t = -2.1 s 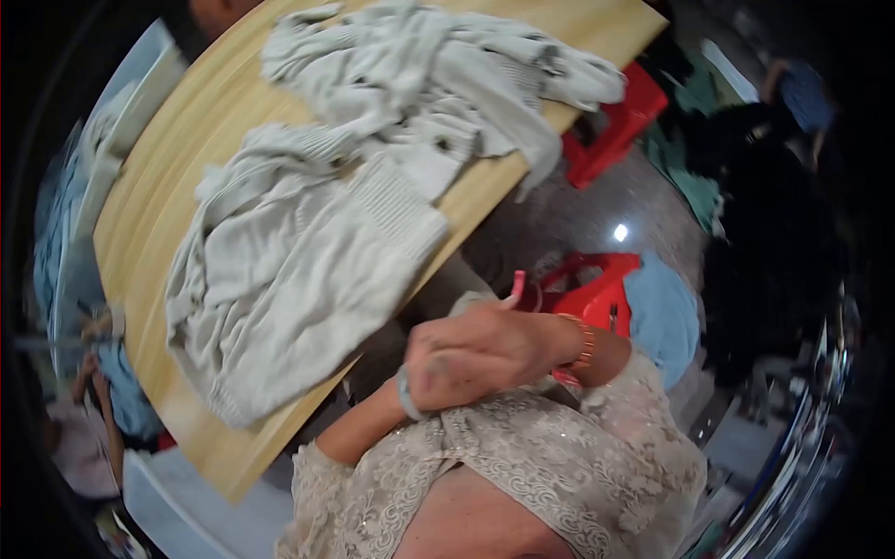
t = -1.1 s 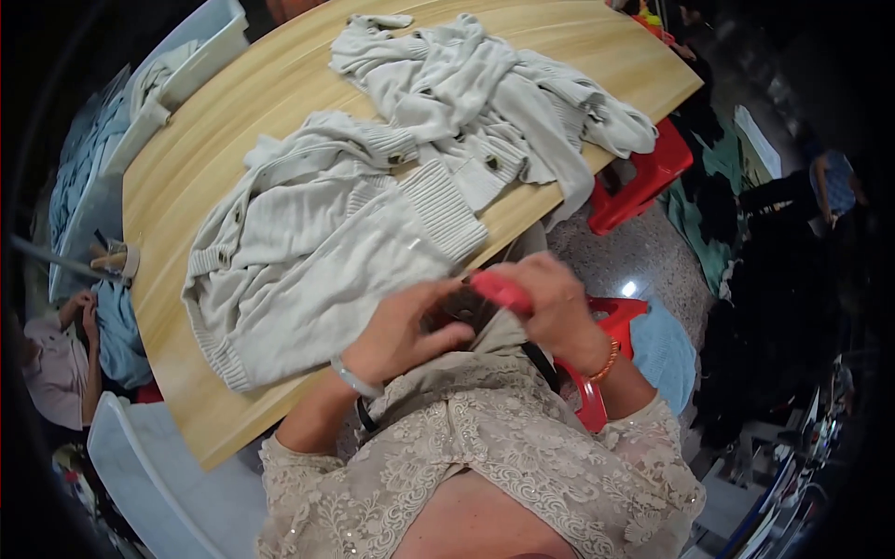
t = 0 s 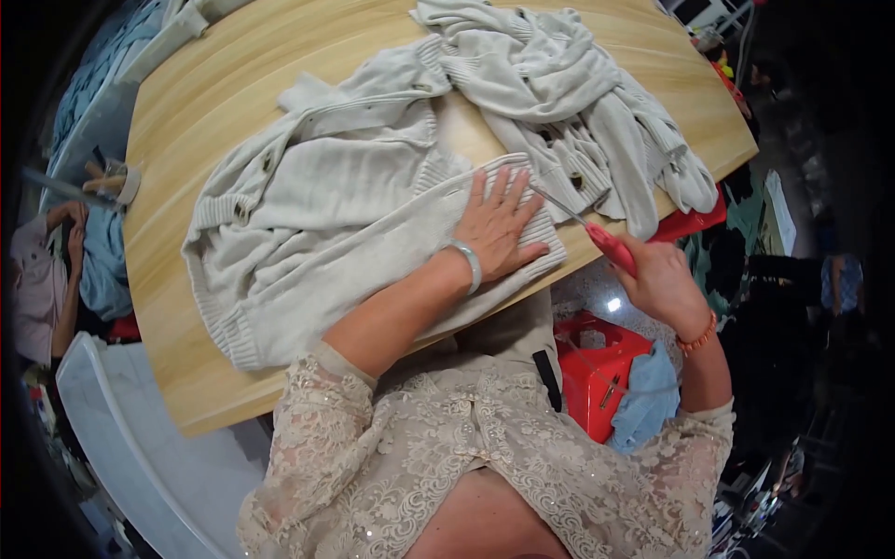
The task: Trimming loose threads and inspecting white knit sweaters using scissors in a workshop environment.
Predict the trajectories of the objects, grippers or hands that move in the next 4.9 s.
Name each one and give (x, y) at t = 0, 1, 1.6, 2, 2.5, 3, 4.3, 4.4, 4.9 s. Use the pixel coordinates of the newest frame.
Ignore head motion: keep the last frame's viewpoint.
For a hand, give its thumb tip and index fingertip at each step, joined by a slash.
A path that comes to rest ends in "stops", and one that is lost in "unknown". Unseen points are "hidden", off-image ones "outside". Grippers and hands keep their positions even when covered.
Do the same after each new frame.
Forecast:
red-handled tool with long metal tip: (607, 243) (525, 277) (403, 301) (462, 119) (419, 58) (539, 134) (437, 296) (435, 297) (454, 297)
white knit cardigan: (357, 210) (344, 225) (332, 223) (341, 219) (344, 209) (333, 216) (326, 227) (333, 219) (328, 217)
left hand: (544, 247)/(540, 190) (342, 296)/(308, 252) (282, 319)/(260, 278) (241, 270)/(239, 251) (207, 206)/(208, 189) (251, 333)/(241, 303) (303, 298)/(289, 282) (303, 302)/(289, 289) (323, 281)/(315, 254)
right hand: (609, 269)/(614, 247) (542, 286)/(527, 263) (425, 318)/(417, 293) (453, 152)/(477, 158) (441, 84)/(442, 73) (546, 176)/(556, 135) (460, 303)/(445, 282) (454, 312)/(444, 288) (473, 309)/(456, 283)

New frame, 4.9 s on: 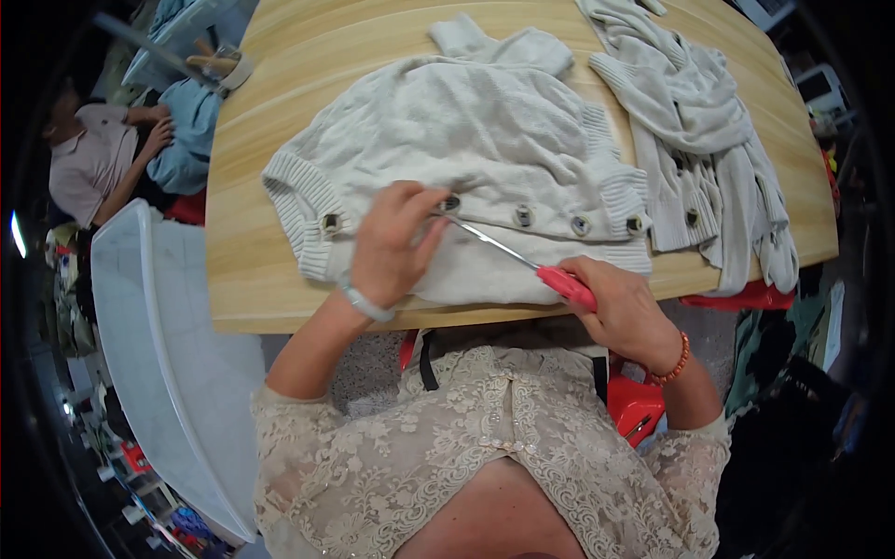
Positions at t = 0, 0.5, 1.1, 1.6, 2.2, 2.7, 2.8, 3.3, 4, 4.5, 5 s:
red-handled tool with long metal tip: (562, 282) (586, 290) (618, 315) (649, 323) (641, 330) (673, 334) (669, 334) (706, 293) (753, 175) (725, 279) (745, 256)
white knit cardigan: (461, 161) (453, 160) (506, 164) (552, 166) (576, 174) (629, 185) (633, 181) (677, 118) stops
white knit cardigan: (685, 133) (685, 133) (685, 133) (685, 133) (685, 133) (685, 133) (685, 133) (688, 142) (701, 215) (696, 239) (723, 165)
left hand: (438, 220)/(442, 191) (461, 219)/(462, 211) (518, 231)/(521, 219) (574, 239)/(581, 219) (555, 243)/(567, 232) (615, 242)/(623, 227) (613, 242)/(619, 229) (652, 143)/(673, 118) (707, 256)/(714, 243) (728, 170)/(717, 146) (784, 99)/(791, 89)
right hand: (575, 300)/(569, 269) (593, 311)/(591, 286) (623, 337)/(630, 314) (652, 341)/(658, 321) (643, 347)/(648, 330) (673, 349)/(680, 335) (667, 352)/(675, 340) (703, 294)/(708, 296) (733, 196)/(737, 183) (715, 313)/(715, 289) (696, 279)/(732, 248)

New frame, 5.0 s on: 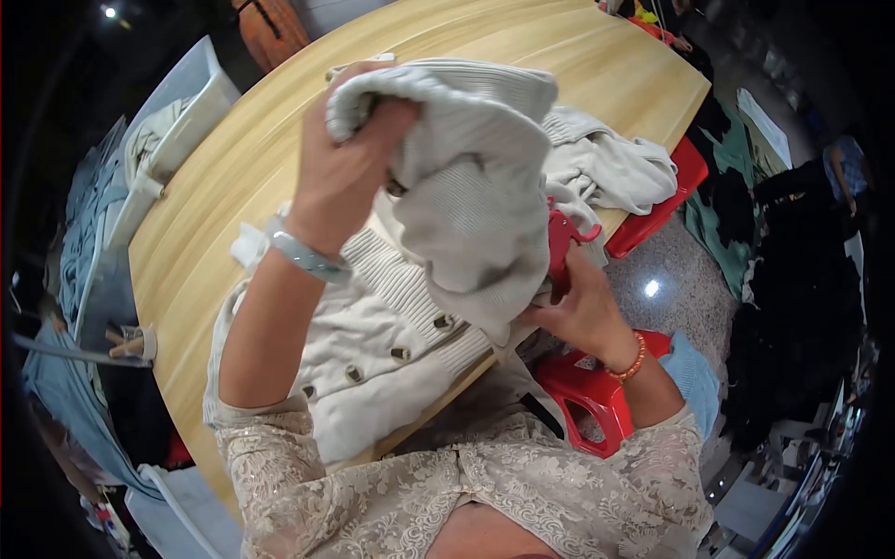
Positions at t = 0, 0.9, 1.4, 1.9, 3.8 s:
red-handled tool with long metal tip: (561, 238) outside (449, 221) (300, 244) (460, 238)
white knit cardigan: (468, 189) (461, 85) (381, 275) (386, 318) (363, 315)
right hand: (524, 304)/(541, 244) (584, 42)/(580, 21) (481, 246)/(471, 235) (344, 260)/(338, 252) (476, 269)/(466, 257)

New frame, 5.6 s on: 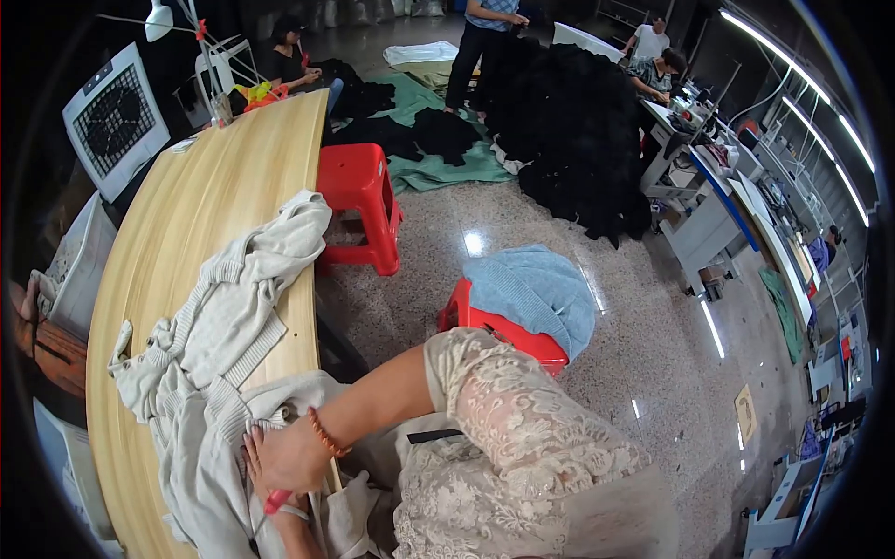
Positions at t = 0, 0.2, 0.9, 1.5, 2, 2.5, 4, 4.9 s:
red-handled tool with long metal tip: (275, 499) (302, 417) (329, 428) (310, 530) (305, 506) outside (162, 392) (158, 470)
white knit cardigan: (224, 475) (224, 475) (224, 475) (224, 475) (224, 475) (224, 475) (245, 516) (240, 535)
left hand: (292, 461)/(267, 435) (288, 460)/(262, 437) (313, 521)/(270, 504) (315, 518)/(271, 502) outside outside outside outside
right hand: (300, 485)/(297, 473) (331, 419)/(330, 404) (347, 421)/(320, 424) (320, 518)/(301, 516) (319, 496)/(293, 507) outside/(309, 556) (181, 407)/(184, 391) (180, 486)/(175, 465)

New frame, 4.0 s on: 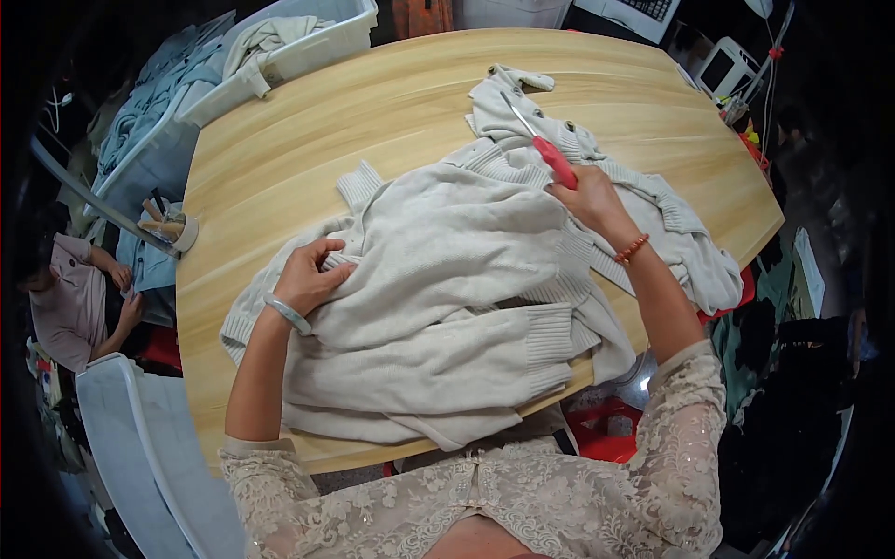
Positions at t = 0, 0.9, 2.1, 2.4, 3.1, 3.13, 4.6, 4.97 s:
red-handled tool with long metal tip: (554, 161) (437, 152) (619, 301) (504, 388) (515, 392) (516, 392) (586, 389) (624, 375)
white knit cardigan: (441, 286) (416, 286) (431, 294) (432, 292) (424, 287) (427, 285) (425, 272) (413, 276)
left hand: (351, 265)/(342, 248) (394, 367)/(393, 317) (330, 378)/(323, 361) (333, 378)/(324, 363) (394, 357)/(389, 335) (393, 356)/(388, 338) (493, 319)/(502, 309) (548, 297)/(563, 267)
right hand: (549, 190)/(562, 189) (431, 185)/(452, 174) (618, 315)/(628, 295) (523, 395)/(506, 376) (529, 402)/(521, 379) (530, 404)/(524, 382) (594, 402)/(601, 384) (622, 388)/(624, 367)

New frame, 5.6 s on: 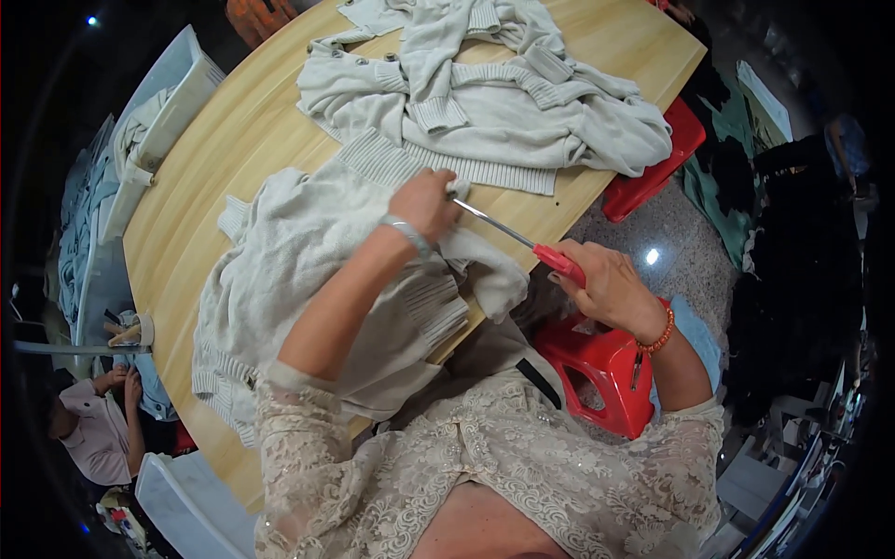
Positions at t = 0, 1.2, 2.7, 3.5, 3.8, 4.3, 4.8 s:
red-handled tool with long metal tip: (558, 261) (467, 207) (412, 175) (483, 83) (395, 118) (465, 40) outside
white knit cardigan: (329, 266) (307, 303) (298, 307) (299, 299) stops
white knit cardigan: (503, 126) (503, 126) (490, 120) (459, 159) (452, 140) stops
white knit cardigan: (454, 28) (454, 28) (454, 28) (454, 28) (454, 28) (406, 7) (423, 5)
left hand: (455, 205)/(449, 188) (274, 360)/(242, 346) (246, 357)/(208, 327) (333, 310)/(287, 257) stops
right hand: (558, 278)/(556, 253) (462, 222)/(482, 210) (425, 190)/(438, 182) (476, 117)/(503, 102) (413, 156)/(424, 131) (455, 80)/(475, 78) (517, 10)/(528, 18)

